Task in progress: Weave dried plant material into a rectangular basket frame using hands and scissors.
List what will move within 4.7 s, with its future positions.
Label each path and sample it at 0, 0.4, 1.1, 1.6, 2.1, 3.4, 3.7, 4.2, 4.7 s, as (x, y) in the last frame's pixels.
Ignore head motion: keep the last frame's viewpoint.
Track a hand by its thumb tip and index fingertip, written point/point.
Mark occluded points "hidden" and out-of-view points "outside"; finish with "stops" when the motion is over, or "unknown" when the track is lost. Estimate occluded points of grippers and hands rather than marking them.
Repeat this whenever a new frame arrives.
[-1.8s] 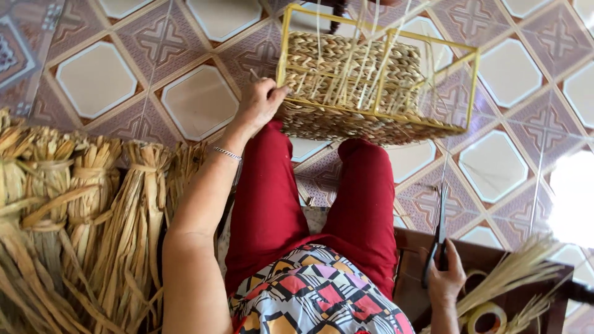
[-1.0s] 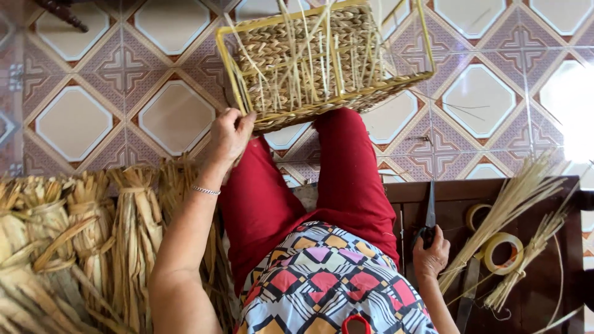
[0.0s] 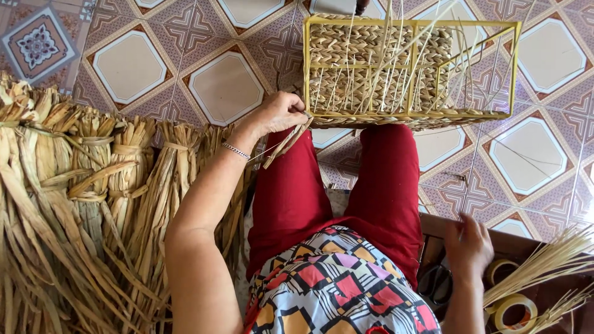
long dried plant strand: (286, 144) (285, 143) (259, 121) (208, 99) (191, 74) (250, 86) (248, 87) (249, 89) (330, 164)
left hand: (306, 120)/(303, 114) (310, 123)/(310, 115) (253, 126)/(248, 127) (156, 79)/(147, 80) (92, 12)/outside (315, 114)/(315, 115) (306, 119)/(316, 126) (319, 123)/(317, 124) (307, 97)/(306, 97)
right hand: (449, 223)/(460, 217) (320, 129)/(317, 110) (311, 120)/(313, 114) (317, 141)/(315, 134) (323, 128)/(317, 136) (323, 128)/(322, 140) (321, 131)/(322, 141) (317, 130)/(325, 130) (348, 211)/(355, 209)

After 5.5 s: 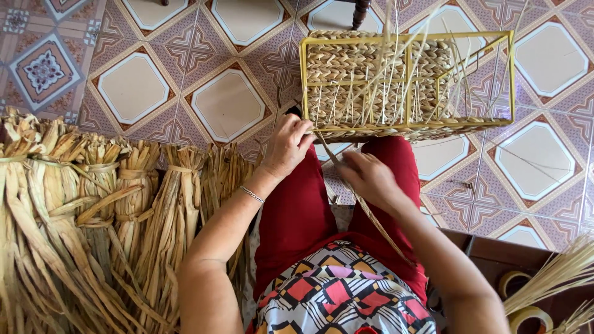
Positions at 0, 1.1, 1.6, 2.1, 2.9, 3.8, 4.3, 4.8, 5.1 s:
long dried plant strand: (357, 195) (355, 188) (335, 146) (298, 150) (317, 148) (304, 146) (347, 180) (365, 190) (354, 200)
left hand: (315, 136)/(310, 127) (318, 139)/(318, 129) (316, 126)/(306, 107) (311, 114)/(309, 113) (322, 125)/(321, 120) (322, 121)/(321, 117) (321, 127)/(325, 123) (323, 130)/(322, 125) (322, 133)/(326, 128)
right hand: (342, 171)/(345, 154) (353, 179)/(342, 166) (339, 163)/(338, 180) (332, 148)/(326, 133) (326, 149)/(325, 134) (320, 141)/(329, 142) (370, 226)/(374, 222) (414, 262)/(418, 260) (371, 195)/(372, 183)

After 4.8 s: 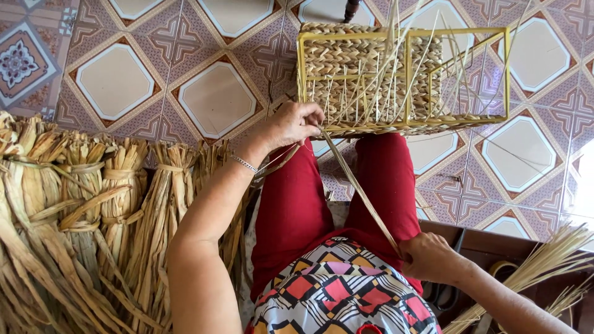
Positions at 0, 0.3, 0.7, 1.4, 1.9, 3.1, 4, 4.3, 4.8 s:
long dried plant strand: (360, 190) (350, 200) (356, 200) (374, 186) (392, 167) (328, 158) (327, 156) (329, 152) (333, 184)
left hand: (320, 130)/(320, 124) (319, 133)/(323, 128) (331, 124)/(326, 127) (322, 132)/(319, 128) (308, 103)/(315, 110) (325, 131)/(326, 121) (324, 128)/(330, 120) (318, 124)/(329, 125) (325, 145)/(338, 112)
right hand: (407, 262)/(412, 260) (368, 196)/(368, 184) (328, 147)/(335, 149) (364, 143)/(356, 137) (434, 153)/(416, 144) (337, 150)/(331, 132) (330, 137)/(332, 136) (341, 153)/(344, 154) (341, 227)/(349, 224)

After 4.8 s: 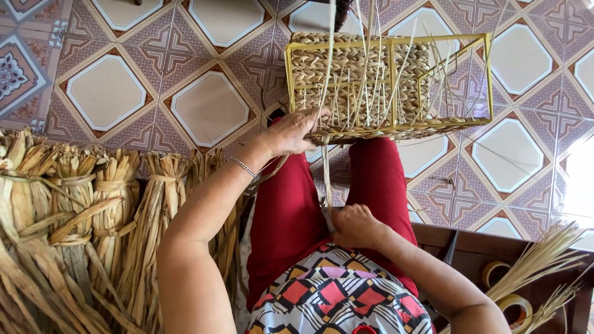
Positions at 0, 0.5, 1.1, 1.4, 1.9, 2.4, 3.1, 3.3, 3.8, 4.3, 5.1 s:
long dried plant strand: (328, 186) (331, 188) (358, 186) (371, 172) (333, 138) (326, 124) (320, 142) (318, 142) (324, 142) (328, 152) (334, 183)
left hand: (318, 147)/(329, 113) (319, 141)/(324, 121) (320, 137)/(315, 135) (306, 138)/(322, 122) (324, 130)/(312, 88) (319, 99)/(322, 96) (335, 129)/(335, 121) (330, 132)/(332, 124) (333, 135)/(329, 130) (325, 130)/(335, 128) (331, 136)/(334, 129)
right hand: (338, 228)/(345, 224) (325, 154)/(325, 150) (349, 176)/(349, 169) (372, 156)/(371, 139) (340, 152)/(346, 166) (363, 131)/(352, 133) (344, 158)/(338, 137) (343, 159)/(337, 138) (338, 154)/(342, 141) (331, 190)/(335, 184) (325, 153)/(329, 153)

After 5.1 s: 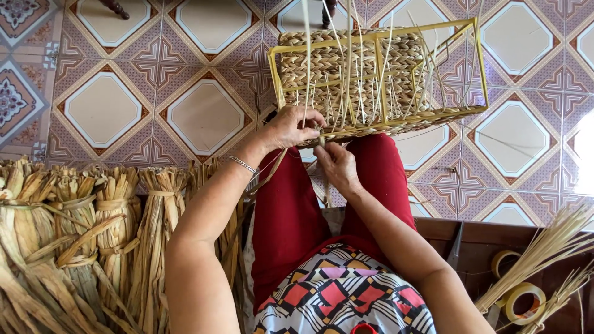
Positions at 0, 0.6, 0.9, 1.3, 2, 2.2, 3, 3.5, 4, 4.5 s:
long dried plant strand: (327, 181) (342, 169) (358, 174) (348, 177) (340, 180) (337, 177) (336, 175) (327, 181) (315, 177) (296, 205)
left hand: (319, 134)/(322, 127) (324, 120)/(319, 126) (322, 131)/(313, 105) (338, 177)/(338, 173) (331, 175)/(331, 173) (332, 175)/(333, 172) (331, 171)/(331, 172) (321, 180)/(320, 175) (297, 178)/(301, 173) (298, 191)/(306, 199)
right hand: (316, 152)/(320, 151) (340, 168)/(345, 169) (359, 173)/(355, 165) (352, 177)/(350, 175) (338, 171)/(341, 169) (338, 170)/(342, 168) (340, 169)/(341, 166) (358, 150)/(359, 152) (381, 140)/(381, 131) (393, 155)/(388, 161)

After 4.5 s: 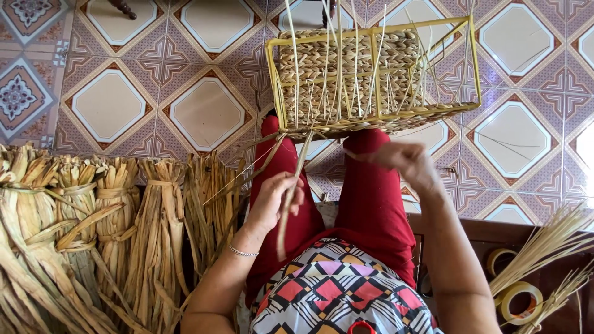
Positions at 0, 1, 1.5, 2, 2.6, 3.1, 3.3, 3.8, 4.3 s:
woven basket with yellow metal frame: (368, 80) (368, 80) (368, 80) (378, 71) (374, 74) stops
long dried plant strand: (290, 193) (321, 197) (333, 164) (330, 147) (329, 149) (332, 154) (328, 151) (328, 150) (323, 142)
thin short plant fiber strip: (357, 157) (392, 170) stops
left hand: (292, 180)/(300, 188) (316, 184)/(323, 192) (307, 101)/(311, 100) (323, 116)/(328, 110) (321, 128)/(319, 117) (322, 128)/(322, 120) (320, 129)/(324, 123) (322, 129)/(319, 122) (320, 123)/(325, 118)
right hand: (387, 144)/(382, 151) (321, 202)/(320, 188) (337, 144)/(334, 151) (347, 121)/(333, 130) (326, 133)/(322, 140) (324, 133)/(322, 137) (325, 134)/(324, 137) (324, 137)/(329, 140) (320, 152)/(317, 151)

